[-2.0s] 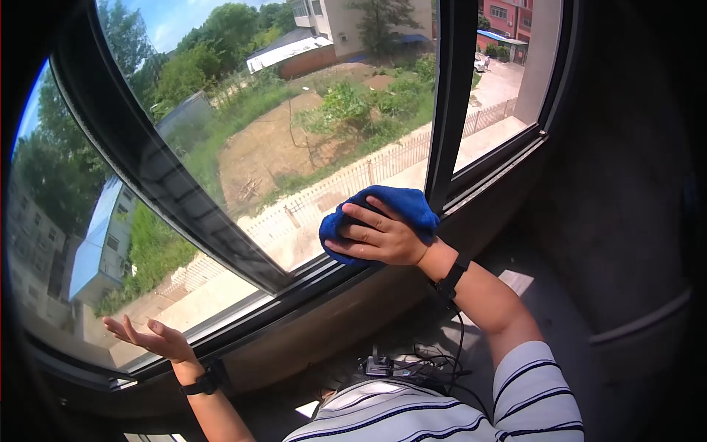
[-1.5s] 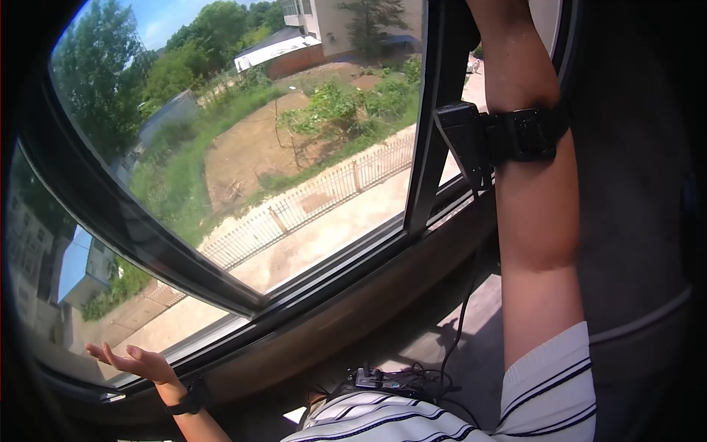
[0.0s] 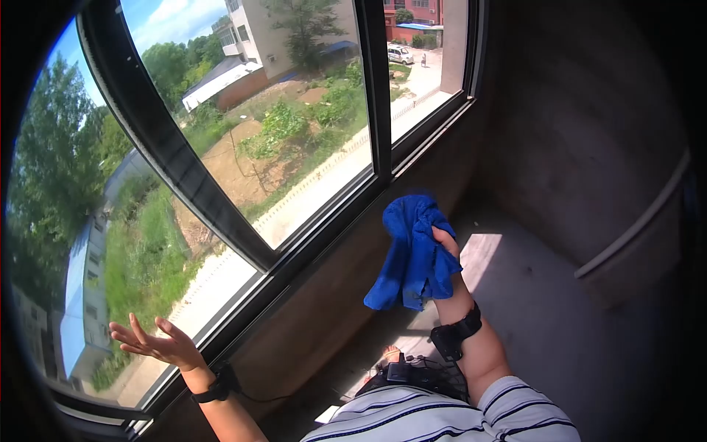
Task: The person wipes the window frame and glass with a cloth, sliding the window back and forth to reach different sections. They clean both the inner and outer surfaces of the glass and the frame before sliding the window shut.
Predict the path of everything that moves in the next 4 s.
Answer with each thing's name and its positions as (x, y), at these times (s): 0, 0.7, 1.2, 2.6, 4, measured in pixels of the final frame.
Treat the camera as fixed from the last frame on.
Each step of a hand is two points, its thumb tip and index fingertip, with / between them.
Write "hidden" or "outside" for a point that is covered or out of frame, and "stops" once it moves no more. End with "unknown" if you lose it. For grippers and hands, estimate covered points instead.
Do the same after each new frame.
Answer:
blue cleaning cloth: (413, 252) (448, 193) (410, 149) (420, 148) (407, 164)
sliding window pane with grey-edged frame: (99, 243) (99, 243) (99, 243) (114, 119) (40, 211)
left hand: (154, 318)/(128, 313) (162, 320)/(135, 316) (260, 234)/(224, 228) (251, 230)/(209, 225) (275, 228)/(228, 232)
right hand: (435, 230)/(410, 210) (457, 179)/(439, 158) (414, 133)/(395, 129) (417, 141)/(395, 129) (401, 151)/(390, 140)

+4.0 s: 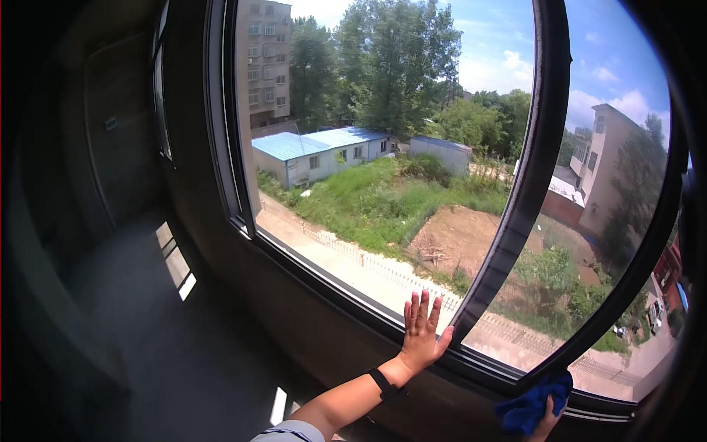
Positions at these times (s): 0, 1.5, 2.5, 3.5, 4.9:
blue cleaning cloth: (534, 404) (430, 427) (220, 203) (293, 130) (332, 23)
sliding window pane with black frame: (591, 210) (385, 143) (317, 126) (383, 99) (383, 99)
sliding window pane with grey-edged frame: (381, 149) (315, 57) stops
left hand: (450, 328)/(436, 297) (238, 173)/(254, 189) (241, 176)/(259, 196) (291, 133)/(297, 121) (321, 16)/outside
right hand: (543, 394)/(551, 381) (450, 429)/(477, 430) (211, 208)/(236, 190) (230, 170)/(233, 139) (251, 203)/(262, 182)

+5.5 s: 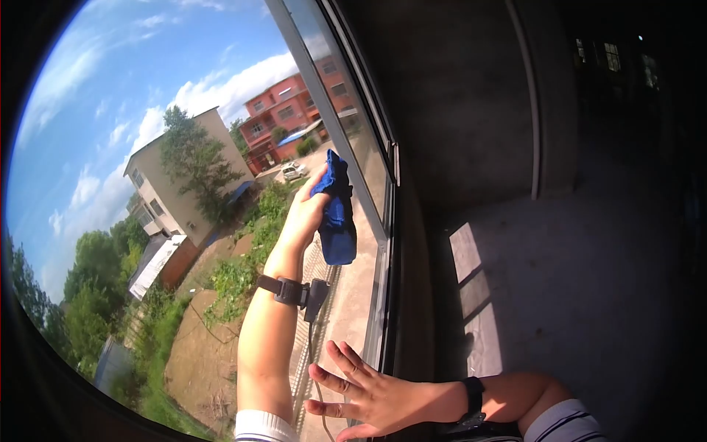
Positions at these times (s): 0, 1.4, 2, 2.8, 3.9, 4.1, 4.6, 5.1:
blue cleaning cloth: (336, 208) (338, 202) (91, 216) (361, 230) (341, 323) (288, 344) outside (257, 120)
left hand: (326, 198)/(325, 166) (328, 192)/(322, 165) (84, 270)/(88, 204) (354, 210)/(352, 187) (335, 318)/(347, 298) (276, 346)/(279, 314) unknown

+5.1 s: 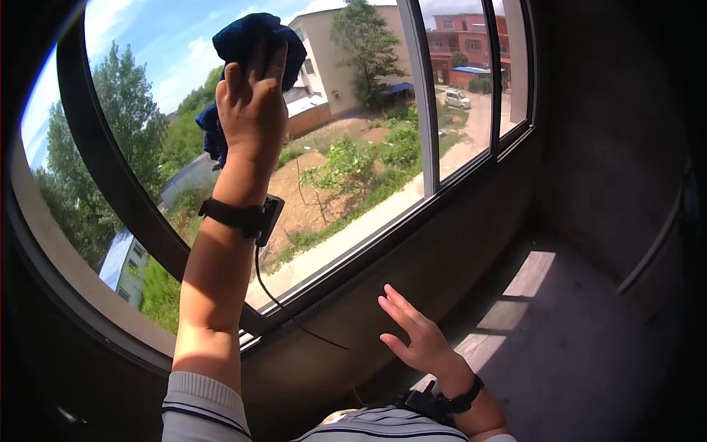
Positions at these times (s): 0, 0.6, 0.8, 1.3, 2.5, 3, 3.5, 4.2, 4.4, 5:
blue cleaning cloth: (252, 61) (358, 238) (355, 275) (283, 352) (192, 406) (183, 385) (201, 374) (311, 353) (427, 318) (534, 226)
sliding window pane with black frame: (304, 133) (304, 133) (304, 133) (304, 133) (276, 189) (319, 164) (280, 153) (295, 143) stops
left hand: (271, 88)/(282, 58) (377, 260)/(374, 256) (351, 274)/(364, 260) (266, 357)/(270, 326) (189, 418)/(176, 406) (184, 382)/(177, 365) (187, 369)/(183, 349) (296, 368)/(302, 340) (418, 336)/(417, 304) (533, 228)/(529, 213)
right hand: (382, 340)/(379, 302) (439, 343)/(443, 312) (424, 341)/(422, 315) (340, 341)/(333, 311) (214, 319)/(187, 307) (237, 308)/(212, 289) (206, 343)/(177, 322) (340, 382)/(338, 339) (442, 341)/(429, 306) (536, 226)/(542, 217)

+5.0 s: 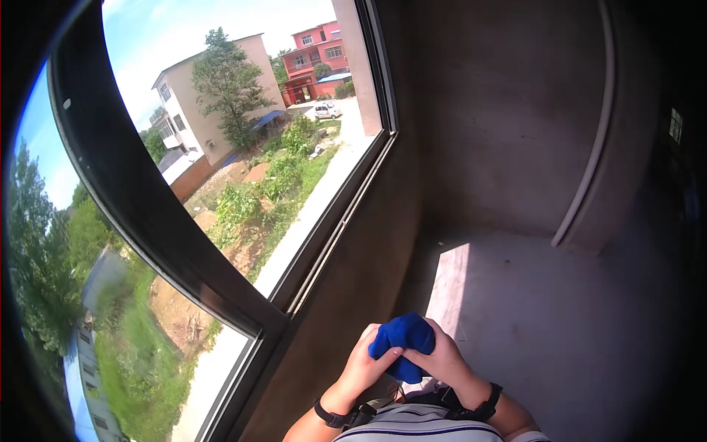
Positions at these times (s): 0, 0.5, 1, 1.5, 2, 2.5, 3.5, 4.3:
blue cleaning cloth: (403, 345) (440, 238) (449, 186) (440, 146) (395, 78) (371, 96) (362, 52) (362, 103)
left hand: (400, 351)/(392, 323) (431, 232)/(420, 224) (443, 178)/(433, 174) (384, 142)/(383, 129) (361, 154)/(354, 139) (359, 153)/(353, 135) (355, 155)/(348, 136) unknown
right hand: (404, 349)/(415, 319) (453, 225)/(434, 229) (451, 172)/(439, 183) (443, 140)/(438, 139) (399, 79)/(399, 71) (368, 105)/(361, 101) (362, 58)/(360, 53) (366, 110)/(362, 109)

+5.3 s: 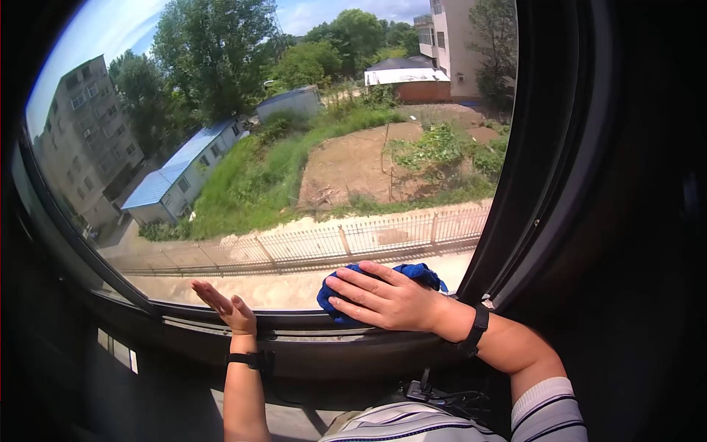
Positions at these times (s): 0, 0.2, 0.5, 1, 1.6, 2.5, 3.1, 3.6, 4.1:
blue cleaning cloth: (378, 292) (370, 275) outside (227, 291) (148, 60) outside (330, 290) (455, 30) (410, 287)
left hand: (235, 296)/(202, 281) (223, 302)/(194, 285) (207, 299)/(179, 285) unknown
right hand: (362, 307)/(337, 296) (371, 282)/(340, 271) outside (220, 305)/(195, 297) unknown

